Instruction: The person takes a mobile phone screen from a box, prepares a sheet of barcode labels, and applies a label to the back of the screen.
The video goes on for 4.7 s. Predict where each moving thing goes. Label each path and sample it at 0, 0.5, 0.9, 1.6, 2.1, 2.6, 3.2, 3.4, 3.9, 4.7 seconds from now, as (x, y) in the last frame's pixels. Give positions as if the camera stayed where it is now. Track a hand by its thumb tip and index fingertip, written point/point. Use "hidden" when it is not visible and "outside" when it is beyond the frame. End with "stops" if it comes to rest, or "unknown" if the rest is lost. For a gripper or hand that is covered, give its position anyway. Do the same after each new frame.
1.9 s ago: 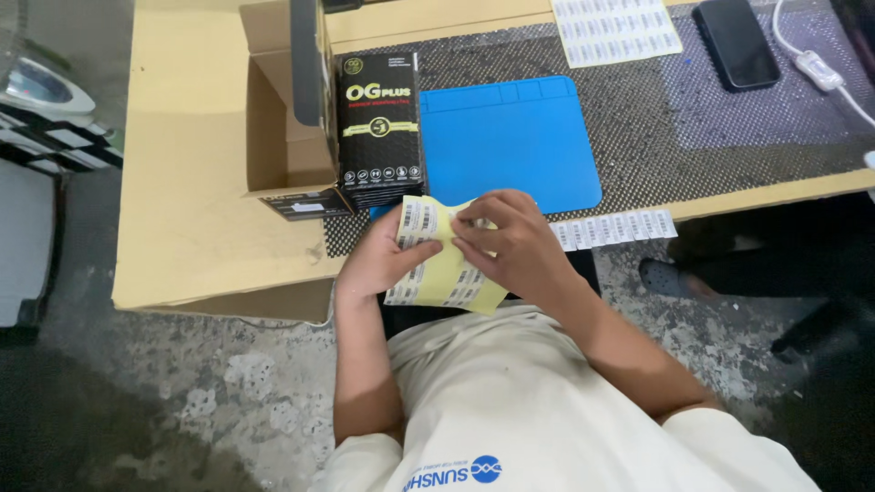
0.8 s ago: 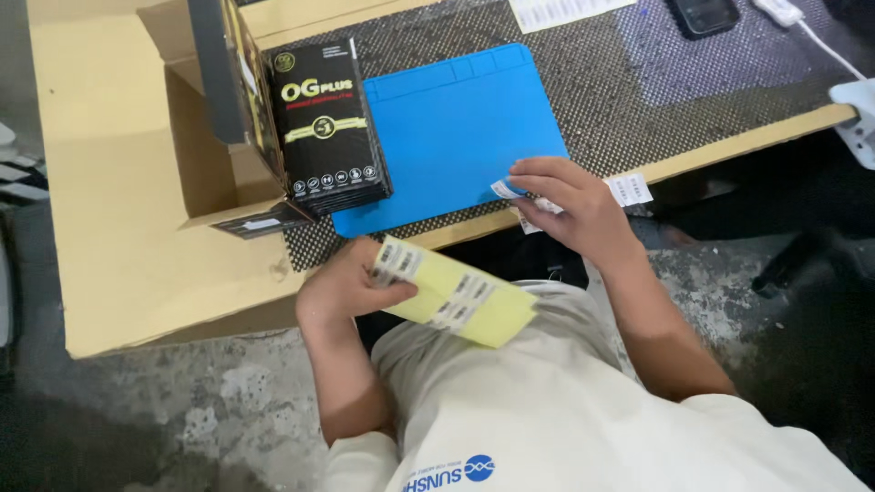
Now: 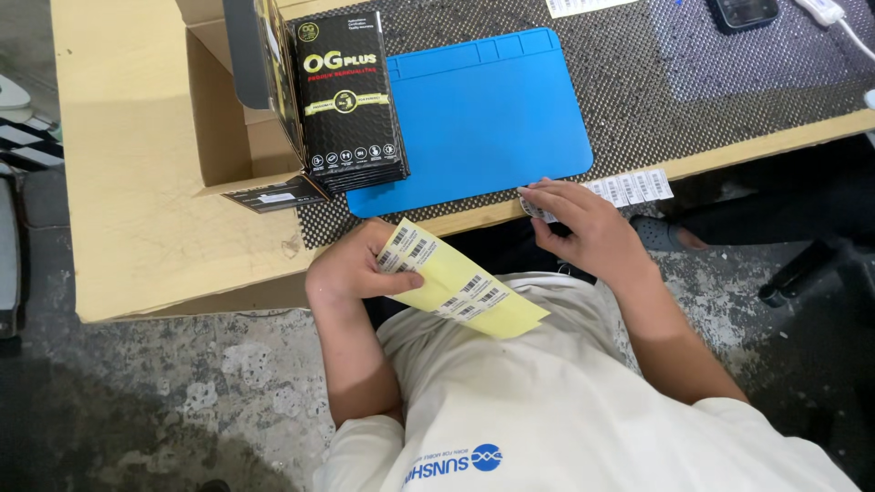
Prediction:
yellow barcode label sheet: (457, 282) (456, 280) (456, 279) (458, 279) (458, 276) (455, 276) (456, 275) (456, 276) (458, 274) (581, 166)
left hand: (434, 285)/(429, 277) (434, 281)/(429, 276) (434, 280)/(430, 275) (435, 281)/(424, 280) (435, 278)/(417, 282) (432, 278)/(419, 277) (433, 276)/(425, 274) (431, 275)/(426, 274) (438, 281)/(430, 270) (535, 161)/(530, 111)
right hand: (533, 217)/(526, 193) (531, 220)/(523, 197) (529, 226)/(522, 202) (540, 291)/(508, 234) (531, 266)/(524, 239) (523, 221)/(524, 221) (526, 219)/(532, 230) (525, 218)/(533, 230) (516, 303)/(515, 279) (597, 219)/(618, 171)

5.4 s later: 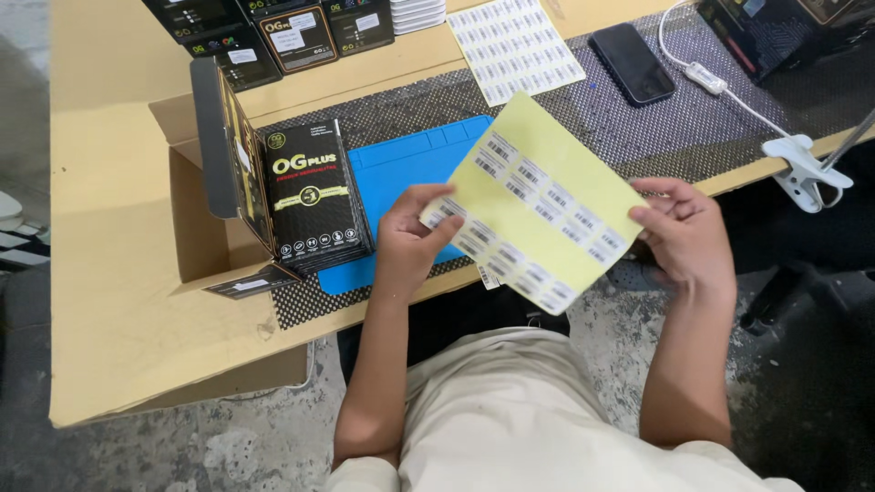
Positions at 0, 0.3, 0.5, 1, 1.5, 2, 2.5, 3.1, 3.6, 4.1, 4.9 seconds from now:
yellow barcode label sheet: (533, 205) (557, 217) (542, 217) (538, 224) (517, 226) (535, 146) (536, 112) (541, 80) (525, 65) stops
black OG Plus package sleeve: (308, 190) (308, 190) (308, 190) (308, 190) (308, 190) (308, 190) (308, 190) (308, 190) (308, 190) (305, 174) (247, 216)
left hand: (459, 216)/(453, 194) (474, 245)/(479, 228) (469, 252)/(483, 221) (465, 260)/(473, 222) (448, 243)/(452, 213) (460, 229)/(462, 205) (466, 228)/(469, 216) (467, 229)/(474, 218) (414, 270)/(418, 259) (156, 279)/(147, 248) (58, 337)/(102, 261)
right hand: (628, 213)/(628, 188) (652, 176)/(658, 158) (628, 175)/(631, 163) (640, 180)/(638, 179) (583, 205)/(579, 192) (591, 117)/(608, 80) (551, 142)/(538, 99) (545, 110)/(526, 97) (489, 163)/(456, 130) (346, 173)/(338, 148) (255, 238)/(252, 196)

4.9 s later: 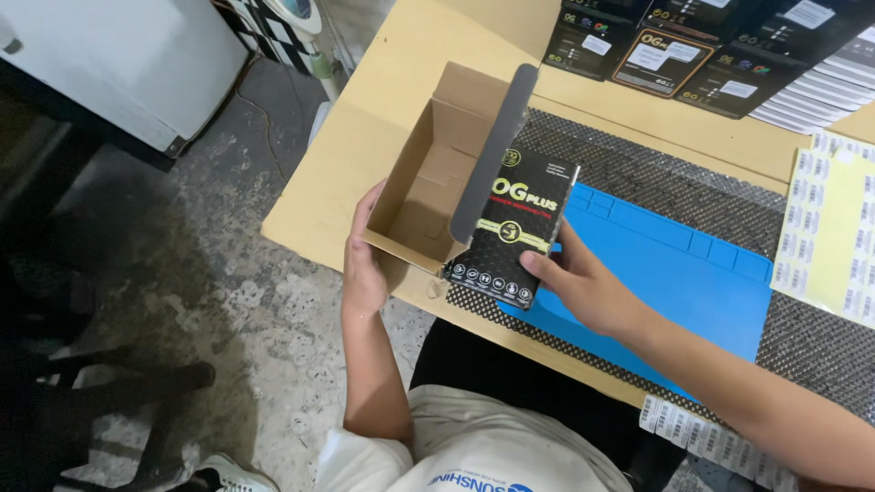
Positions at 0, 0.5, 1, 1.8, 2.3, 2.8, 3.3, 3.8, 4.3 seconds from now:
black OG Plus package sleeve: (515, 225) (523, 231) (575, 245) (703, 361) (683, 372) (688, 410) (690, 407) (683, 376) (738, 473)
black phone screen glass with printed film: hidden hidden hidden hidden hidden hidden (764, 401) (871, 428) (711, 413)
left hand: (350, 243)/(393, 180) (431, 329)/(419, 328) (556, 346)/(567, 328) (602, 332)/(619, 295) (628, 378)/(632, 290) (618, 391)/(639, 319) (617, 376)/(631, 309) (616, 353)/(621, 291) (619, 452)/(624, 460)
right hand: (513, 255)/(525, 203) (560, 250)/(571, 246) (581, 271)/(566, 280) (764, 383)/(803, 356) (754, 381)/(751, 384) (721, 385)/(711, 377) (791, 419)/(771, 408) outside (784, 405)/(762, 421)

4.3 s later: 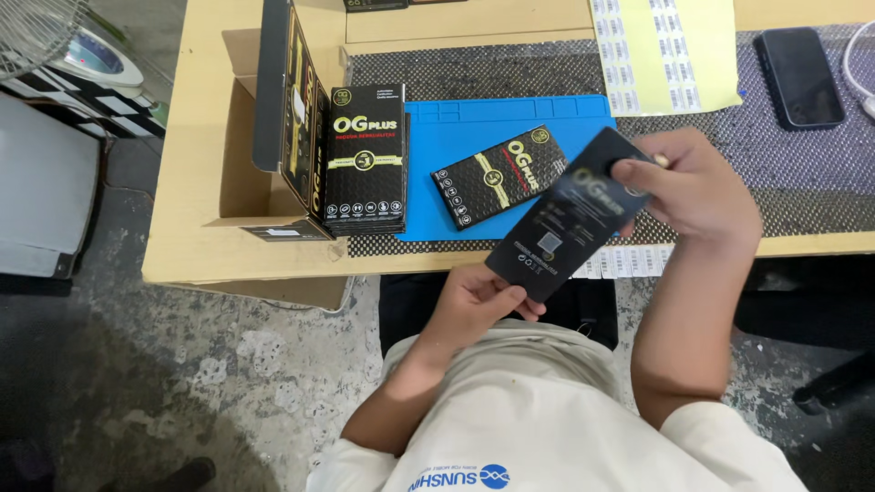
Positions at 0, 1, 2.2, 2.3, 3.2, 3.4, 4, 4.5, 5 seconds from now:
black phone screen glass with printed film: (571, 215) (527, 215) (541, 184) (544, 177) (541, 200) (545, 202) (549, 202) (544, 196) (541, 195)
left hand: (526, 291)/(534, 296) (530, 292)/(540, 280) (458, 222)/(459, 205) (458, 216)/(455, 190) (447, 246)/(437, 215) (448, 247)/(435, 216) (444, 240)/(430, 209) (440, 230)/(427, 197) (442, 232)/(433, 201)
right hand: (610, 172)/(606, 197) (547, 164)/(543, 163) (618, 275)/(619, 269) (620, 269)/(620, 266) (617, 304)/(611, 296) (622, 310)/(612, 300) (626, 317)/(619, 308) (620, 315)/(616, 306) (631, 301)/(627, 288)

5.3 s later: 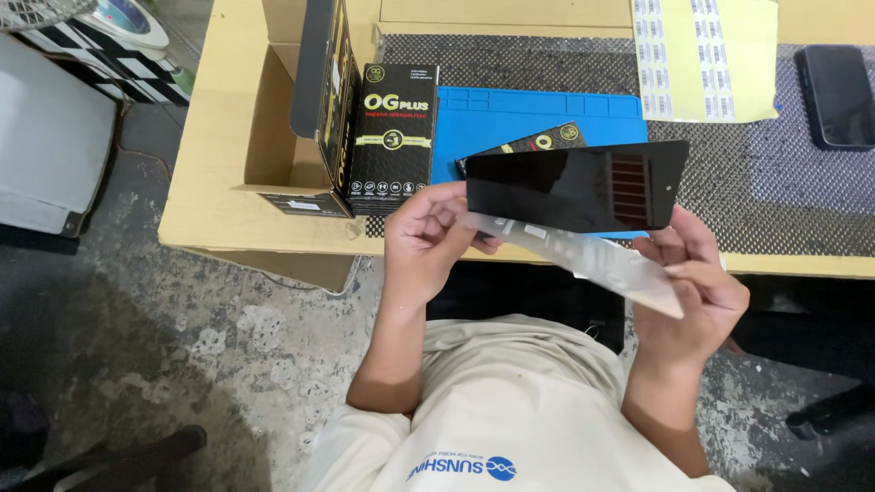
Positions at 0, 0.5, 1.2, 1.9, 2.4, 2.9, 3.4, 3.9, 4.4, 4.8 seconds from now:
black phone screen glass with printed film: (574, 189) (578, 201) (579, 219) (579, 244) (573, 239) (584, 216) (591, 190) (591, 179) (589, 177) (589, 210)
left hand: (477, 220)/(472, 193) (483, 226)/(479, 199) (481, 230)/(482, 207) (491, 240)/(499, 195) (496, 219)/(500, 202) (489, 193)/(495, 184) (486, 165)/(491, 163) (487, 136)/(482, 143) (487, 128)/(487, 133) (495, 166)/(493, 166)
right hand: (679, 275)/(663, 271) (689, 259)/(673, 255) (680, 265)/(687, 252) (664, 277)/(674, 276) (665, 254)/(668, 249) (690, 212)/(696, 208) (715, 165)/(724, 167) (749, 128)/(747, 122) (740, 132)/(745, 127) (739, 134)/(750, 139)

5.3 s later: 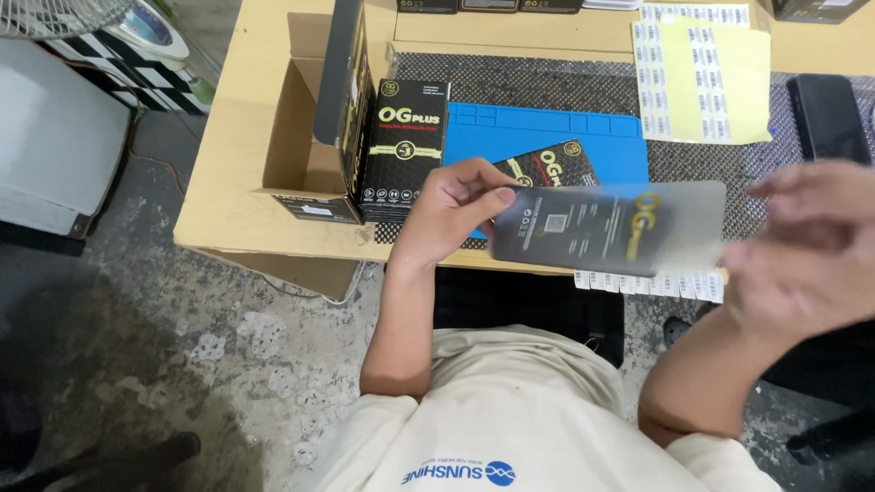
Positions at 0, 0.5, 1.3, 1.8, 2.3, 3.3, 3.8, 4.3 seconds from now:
black phone screen glass with printed film: (581, 230) (573, 209) (595, 165) (575, 139) (598, 105) (603, 108) (614, 113) (637, 125)
left hand: (511, 193)/(512, 195) (496, 185)/(498, 182) (505, 190)/(509, 172) (496, 177)/(495, 162) (537, 196)/(527, 182) (539, 190)/(546, 158) (539, 198)/(548, 166) (560, 215)/(556, 173)
right hand: (726, 248)/(731, 247) (735, 244)/(747, 254) (540, 275)/(555, 176) (645, 216)/(629, 174) (575, 200)/(587, 168) (553, 196)/(650, 128) (605, 182)/(629, 137) (606, 186)/(619, 166)

